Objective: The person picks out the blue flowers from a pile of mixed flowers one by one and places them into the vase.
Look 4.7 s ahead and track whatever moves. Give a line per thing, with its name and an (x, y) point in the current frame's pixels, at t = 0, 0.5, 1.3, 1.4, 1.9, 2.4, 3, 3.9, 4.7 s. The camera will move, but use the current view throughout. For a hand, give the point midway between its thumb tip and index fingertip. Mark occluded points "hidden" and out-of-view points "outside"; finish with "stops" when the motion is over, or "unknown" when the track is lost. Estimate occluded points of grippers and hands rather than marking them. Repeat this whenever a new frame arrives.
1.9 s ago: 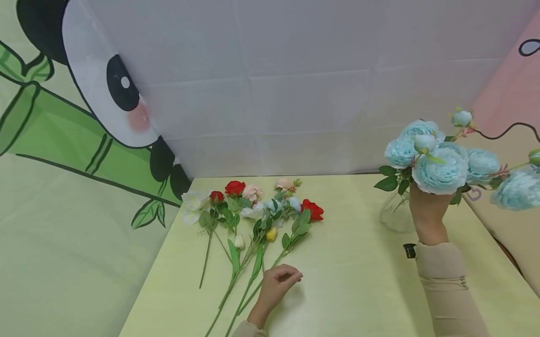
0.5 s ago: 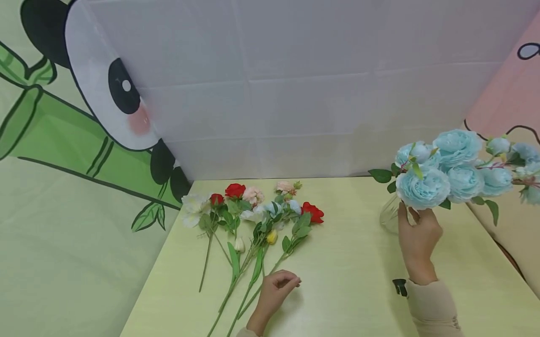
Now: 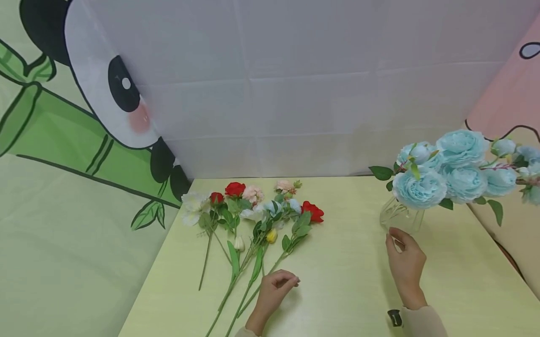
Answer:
left hand: (291, 279) (288, 276) (270, 267) (268, 267) (264, 270) (253, 266) (239, 264) (235, 271) (233, 268)
right hand: (382, 231) (383, 237) (369, 256) (367, 258) (362, 267) (361, 274) (363, 275) (365, 277) (369, 278)

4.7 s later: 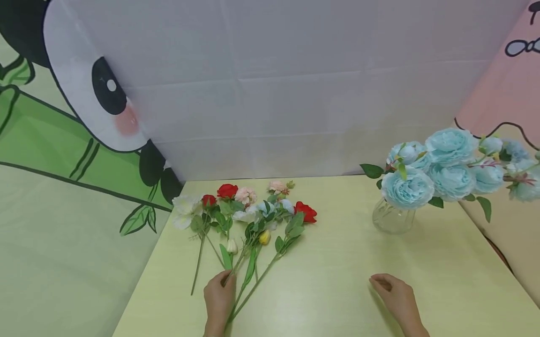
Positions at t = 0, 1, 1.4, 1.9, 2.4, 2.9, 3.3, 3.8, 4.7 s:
light blue peony stem with green bud: (257, 224) (255, 215) (248, 207) (247, 197) (258, 196) (277, 194) (289, 198) (309, 199) (376, 227)
left hand: (226, 271) (223, 269) (220, 266) (227, 263) (237, 260) (254, 259) (268, 264) (284, 266) (305, 285)
right hand: (362, 278) (365, 279) (362, 276) (358, 274) (360, 268) (354, 263) (351, 260) (346, 251) (359, 238)

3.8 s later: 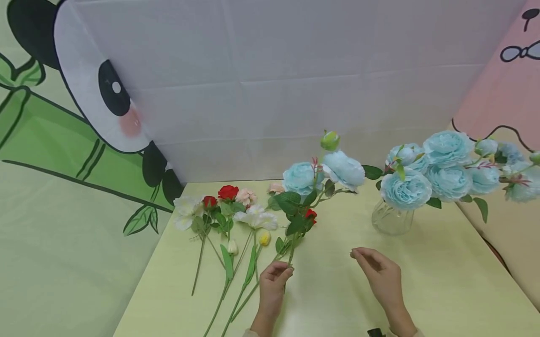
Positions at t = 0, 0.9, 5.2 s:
light blue peony stem with green bud: (310, 200) (375, 227) hidden
left hand: (285, 266) (306, 286) (279, 277)
right hand: (346, 251) (358, 238) unknown

